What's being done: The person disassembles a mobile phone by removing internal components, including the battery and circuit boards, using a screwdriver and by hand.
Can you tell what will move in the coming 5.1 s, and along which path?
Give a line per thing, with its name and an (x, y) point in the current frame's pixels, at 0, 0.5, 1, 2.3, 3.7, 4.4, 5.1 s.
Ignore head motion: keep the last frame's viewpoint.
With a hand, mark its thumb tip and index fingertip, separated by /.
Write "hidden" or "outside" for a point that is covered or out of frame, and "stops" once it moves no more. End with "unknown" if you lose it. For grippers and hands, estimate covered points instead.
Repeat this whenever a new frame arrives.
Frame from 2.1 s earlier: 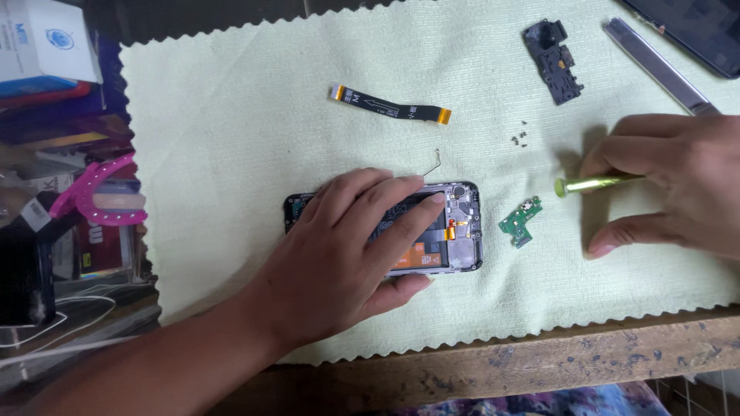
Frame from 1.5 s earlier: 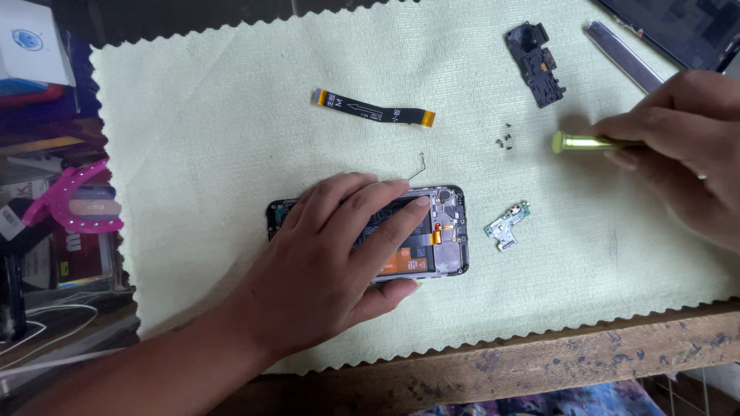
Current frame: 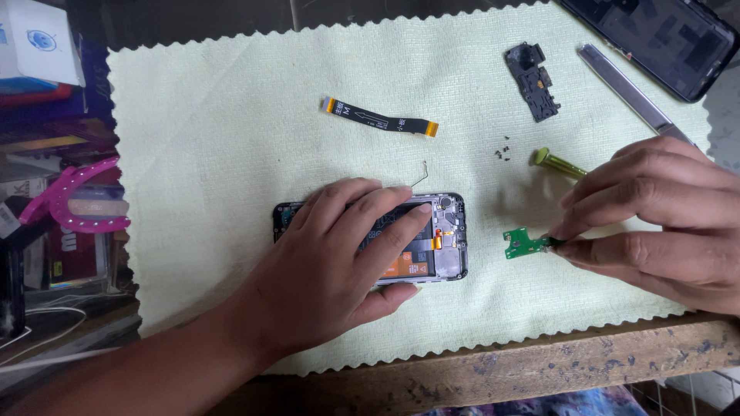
small green circuit board: (526, 243) (531, 206) (515, 142) (474, 102) stops
left hand: (412, 299)/(424, 213) (411, 300)/(426, 214) (408, 299)/(421, 215) (406, 301)/(403, 186) (406, 352)/(360, 163) (398, 302)/(413, 237) (408, 306)/(424, 230)
right hand: (571, 268)/(574, 261) (565, 222)/(578, 225) (548, 151)/(552, 158) (455, 260)/(442, 211) (428, 287)/(406, 257) (516, 328)/(471, 260) (485, 264)/(438, 248)

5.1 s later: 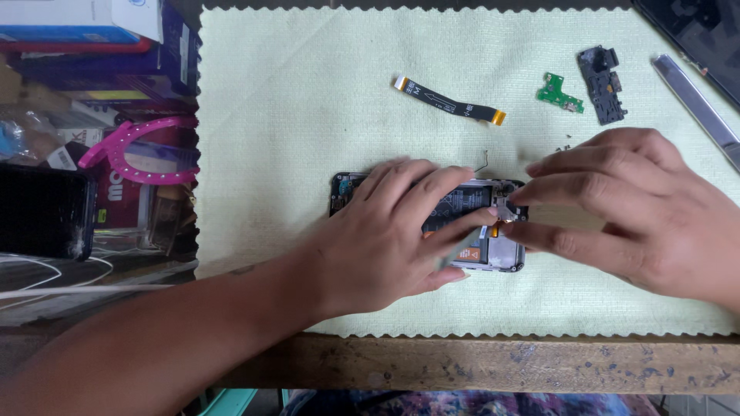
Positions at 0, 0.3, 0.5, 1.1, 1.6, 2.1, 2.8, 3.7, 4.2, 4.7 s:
phone frame with screen: (429, 222) (431, 225) (433, 227) (432, 213) (428, 211) (434, 209) (436, 207) (435, 208) (431, 208) (429, 208)
black phone battery: (457, 216) (466, 231) (465, 234) (458, 224) (453, 222) hidden hidden (434, 207) (421, 203) (426, 205)
left hand: (466, 286)/(499, 212) (463, 306)/(482, 174) (468, 300)/(484, 182) (467, 284)/(474, 158) (466, 269)/(455, 169) (450, 259)/(442, 171) (452, 269)/(440, 159) (429, 260)/(430, 159) (427, 259)/(417, 156) (425, 263)/(421, 156)
right hand: (553, 255)/(508, 232) (545, 241)/(496, 233) (544, 239)/(498, 239) (510, 302)/(475, 274) (514, 238)/(490, 197) (474, 251)/(454, 227) (458, 240)/(448, 215) (447, 271)/(435, 217) (436, 261)/(424, 226) (431, 235)/(432, 212)

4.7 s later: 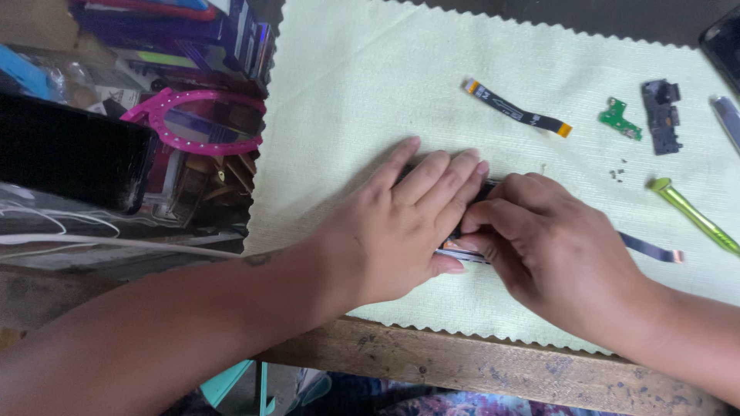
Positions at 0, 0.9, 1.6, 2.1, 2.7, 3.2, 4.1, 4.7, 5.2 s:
phone frame with screen: (474, 217) (480, 217) (475, 213) (476, 214) (485, 223) (475, 220) (461, 221) (393, 197) (387, 223)
black phone battery: (488, 213) (495, 218) (490, 217) (490, 219) (498, 226) (483, 222) (477, 219) hidden hidden
left hand: (462, 271)/(477, 165) (463, 268)/(478, 168) (438, 236)/(506, 258) (439, 237)/(499, 271) (451, 265)/(499, 209) (458, 272)/(482, 178) (448, 238)/(468, 209) (359, 98)/(382, 148) (350, 156)/(368, 181)
right hand: (474, 243)/(479, 221) (477, 290)/(460, 264) (522, 279)/(521, 234) (520, 284)/(520, 250) (528, 294)/(514, 270) (486, 277)/(515, 248) (517, 260)/(535, 248) (424, 161)/(435, 188) (409, 216)/(419, 215)

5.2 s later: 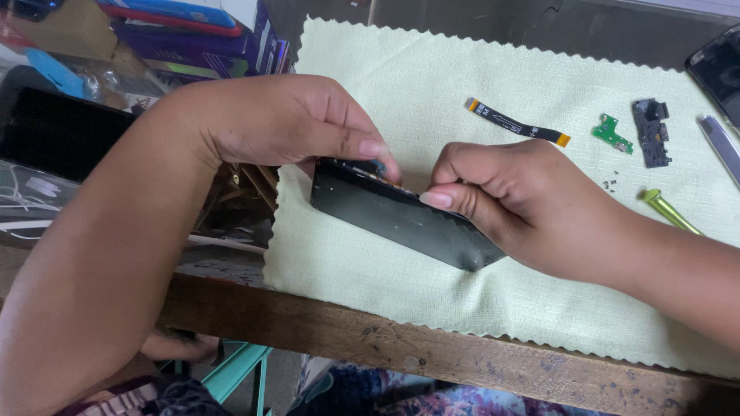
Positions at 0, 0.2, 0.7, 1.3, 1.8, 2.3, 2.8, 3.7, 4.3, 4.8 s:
phone frame with screen: (407, 215) (419, 219) (423, 184) (555, 99) (532, 161) (521, 230) (531, 238) (523, 257) (505, 252) (508, 198)
black phone battery: hidden hidden hidden hidden hidden hidden hidden hidden (537, 305) (566, 204)
phone motherboard with metal shields: (372, 169) (379, 144) (399, 141) (420, 137) stops
left hand: (377, 153)/(390, 179) (400, 124)/(412, 143) (444, 155)/(482, 105) (383, 214)/(353, 86) (571, 191)/(541, 140) (565, 271)/(534, 204) (585, 312)/(536, 209) (535, 317)/(525, 248) (502, 303)/(545, 250) (539, 283)/(541, 177)
right hand: (429, 207)/(437, 209) (460, 216)/(462, 213) (511, 208)/(512, 209) (670, 81)/(647, 94) (566, 204)/(564, 212) (553, 318)/(538, 304) (525, 325)/(518, 322) (529, 333)/(525, 327) (576, 371)/(592, 365) (582, 237)/(571, 196)

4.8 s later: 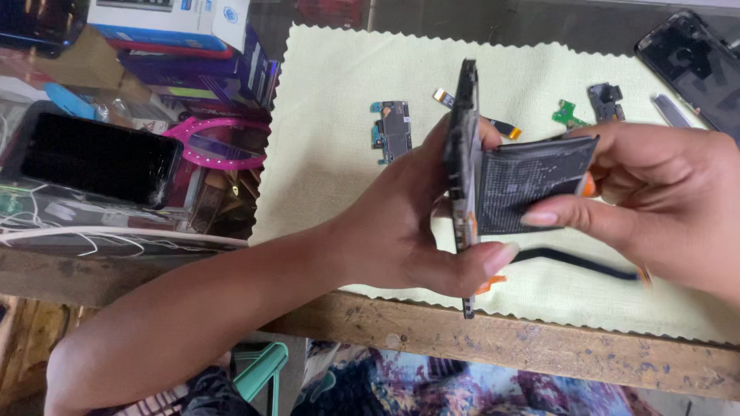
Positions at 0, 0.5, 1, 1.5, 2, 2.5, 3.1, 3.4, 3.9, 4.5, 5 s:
phone frame with screen: (465, 185) (339, 176) (340, 188) (346, 192) (379, 175) (426, 172) (437, 172) (428, 178) (418, 176) (393, 162) (390, 147)
black phone battery: (534, 185) (669, 277) (567, 233) (554, 234) (563, 233) (573, 221) (572, 228) (573, 228) (578, 239) (563, 52) (510, 81)
left hand: (502, 266)/(495, 161) (352, 231)/(428, 157) (348, 184)/(371, 179) (352, 193)/(378, 180) (399, 180)/(415, 185) (451, 163)/(467, 167) (455, 177)/(468, 175) (448, 176)/(465, 167) (436, 163)/(452, 172) (408, 146)/(431, 148) (394, 129)/(440, 123)
right hand: (552, 216)/(538, 176) (619, 238)/(590, 191) (572, 250)/(562, 215) (536, 266)/(546, 256) (563, 263)/(554, 234) (522, 243)/(506, 210) (586, 235)/(579, 216) (560, 255)/(585, 212) (571, 255)/(577, 224) (571, 77)/(562, 57) (599, 145)/(609, 84)

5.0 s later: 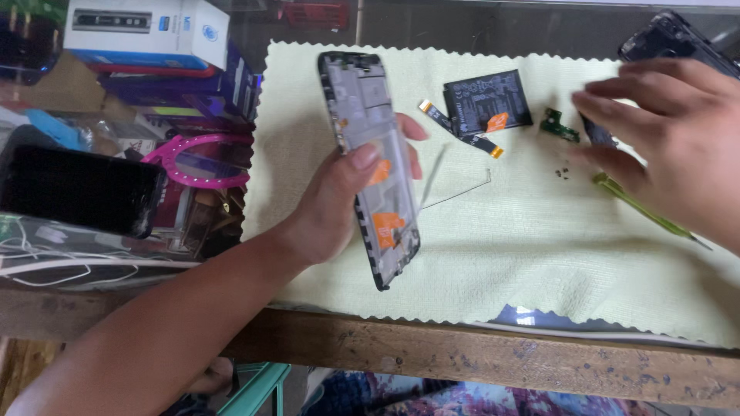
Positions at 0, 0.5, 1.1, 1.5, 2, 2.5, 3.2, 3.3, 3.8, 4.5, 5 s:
phone frame with screen: (370, 168) (435, 180) (431, 167) (410, 158) (411, 162) (401, 164) (402, 155) (405, 154) (431, 153) (441, 158) (430, 160)
left hand: (371, 151)/(419, 141) (397, 187)/(471, 173) (391, 169)/(454, 168) (381, 173)/(440, 148) (426, 259)/(443, 164) (419, 271)/(460, 179) (437, 269)/(451, 163) (440, 267)/(450, 163) (453, 269)/(450, 147) (463, 260)/(464, 145) (434, 255)/(461, 149)
right hand: (577, 157)/(583, 99) (615, 249)/(631, 134) (469, 250)/(451, 234) (433, 292)/(425, 245) (444, 268)/(466, 234) (456, 264)/(474, 220) (488, 249)/(471, 230) (485, 244)/(471, 222) (481, 243)/(468, 212) (474, 244)/(516, 240) (512, 187)/(520, 162)

